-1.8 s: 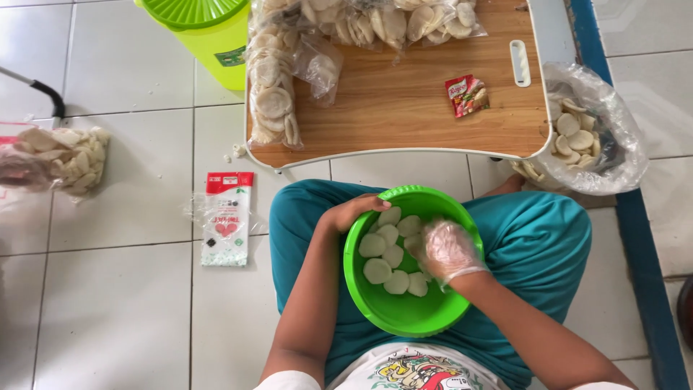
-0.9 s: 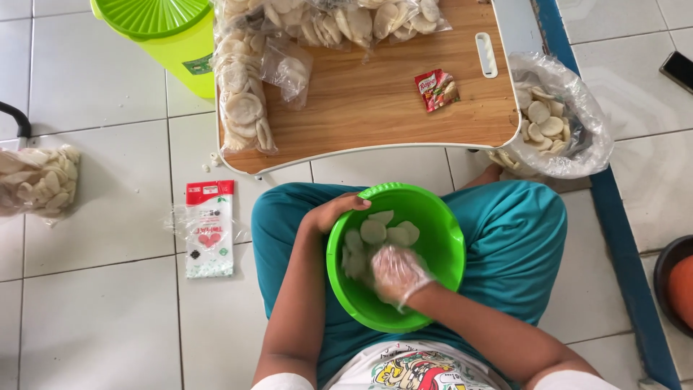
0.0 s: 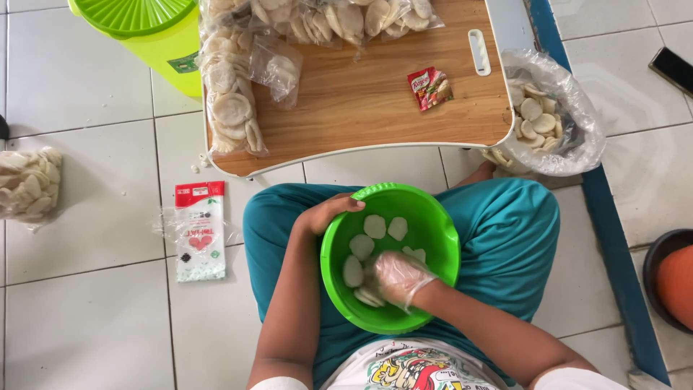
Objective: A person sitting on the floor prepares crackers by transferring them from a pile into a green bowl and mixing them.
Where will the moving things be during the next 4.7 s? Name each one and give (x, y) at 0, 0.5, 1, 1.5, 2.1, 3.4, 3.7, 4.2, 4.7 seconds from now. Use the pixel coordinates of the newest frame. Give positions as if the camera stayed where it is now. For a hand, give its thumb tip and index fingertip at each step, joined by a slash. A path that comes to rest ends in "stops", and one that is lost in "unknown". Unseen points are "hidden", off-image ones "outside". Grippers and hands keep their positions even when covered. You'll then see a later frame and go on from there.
green plastic bowl: (390, 258) (391, 258) (390, 257) (392, 259) (390, 259) (394, 255) (402, 248) (382, 140) (398, 107)
red seasoning sachet: (430, 88) (430, 88) (430, 88) (430, 88) (430, 88) (430, 88) (434, 87) (464, 80) (494, 50)
handful of round white crackers: (375, 256) (370, 252) (371, 258) (380, 259) (400, 250) (389, 251) (402, 241) (393, 151) (413, 111)
left hand: (369, 208)/(382, 207) (371, 207)/(384, 207) (369, 207)/(381, 209) (367, 208)/(377, 209) (366, 210)/(378, 211) (363, 213)/(382, 201) (345, 232)/(359, 202) (321, 172)/(334, 170) (385, 139)/(351, 112)
right hand: (380, 281)/(387, 278) (374, 271)/(376, 264) (367, 295)/(365, 248) (390, 254)/(381, 221) (398, 248)/(374, 235) (442, 125)/(454, 117) (441, 91)/(461, 85) (462, 88)/(477, 75) (488, 63)/(516, 18)

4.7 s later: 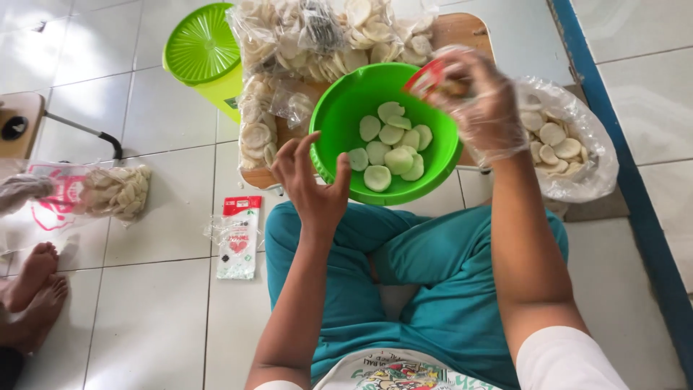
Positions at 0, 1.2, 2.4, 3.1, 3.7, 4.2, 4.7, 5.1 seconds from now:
red seasoning sachet: (436, 83) (402, 143) (401, 150) (398, 143) (395, 155) (397, 148) (395, 144) (442, 68)
left hand: (341, 155)/(313, 133) (399, 134)/(396, 137) (397, 147)/(396, 150) (391, 145)/(390, 147) (393, 147)/(391, 148) (395, 148)/(395, 149) (389, 145)/(389, 147) (359, 143)/(350, 121)
right hand: (431, 94)/(442, 59) (417, 142)/(414, 140) (419, 158)/(414, 158) (404, 148)/(401, 153) (406, 160)/(405, 161) (410, 156)/(409, 157) (408, 152)/(405, 153) (451, 84)/(453, 82)

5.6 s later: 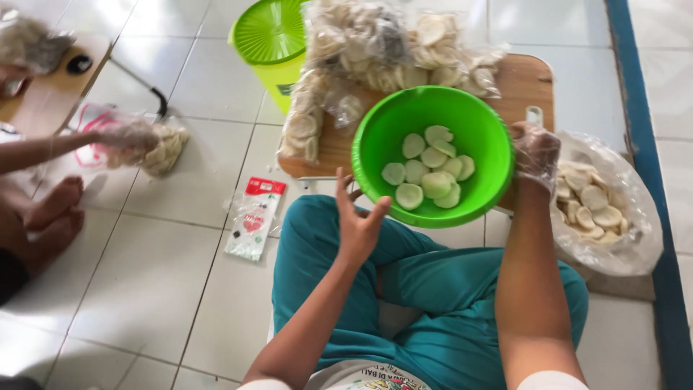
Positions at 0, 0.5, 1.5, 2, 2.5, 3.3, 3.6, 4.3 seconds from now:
green plastic bowl: (433, 156) (422, 193) (388, 286) (384, 288) (385, 287) (384, 286) (387, 280) (388, 274)
handful of round white crackers: (430, 168) (405, 204) hidden hidden (381, 296) (394, 281) (390, 279) (392, 270)
left hand: (385, 198)/(336, 171) (348, 227)/(343, 183) (338, 261)/(362, 241) (335, 261)/(355, 236) (333, 255)/(357, 232) (338, 252)/(367, 229) (346, 253)/(371, 229) (348, 245)/(375, 224)
right hand: (504, 134)/(511, 125) (521, 175)/(509, 170) unknown

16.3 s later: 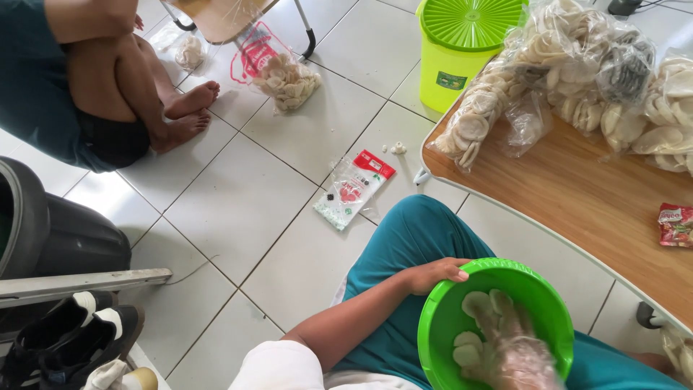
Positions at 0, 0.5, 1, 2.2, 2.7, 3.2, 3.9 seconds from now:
handful of round white crackers: (482, 328) (481, 332) (481, 336) (480, 331) (466, 337) (473, 332) (483, 339)

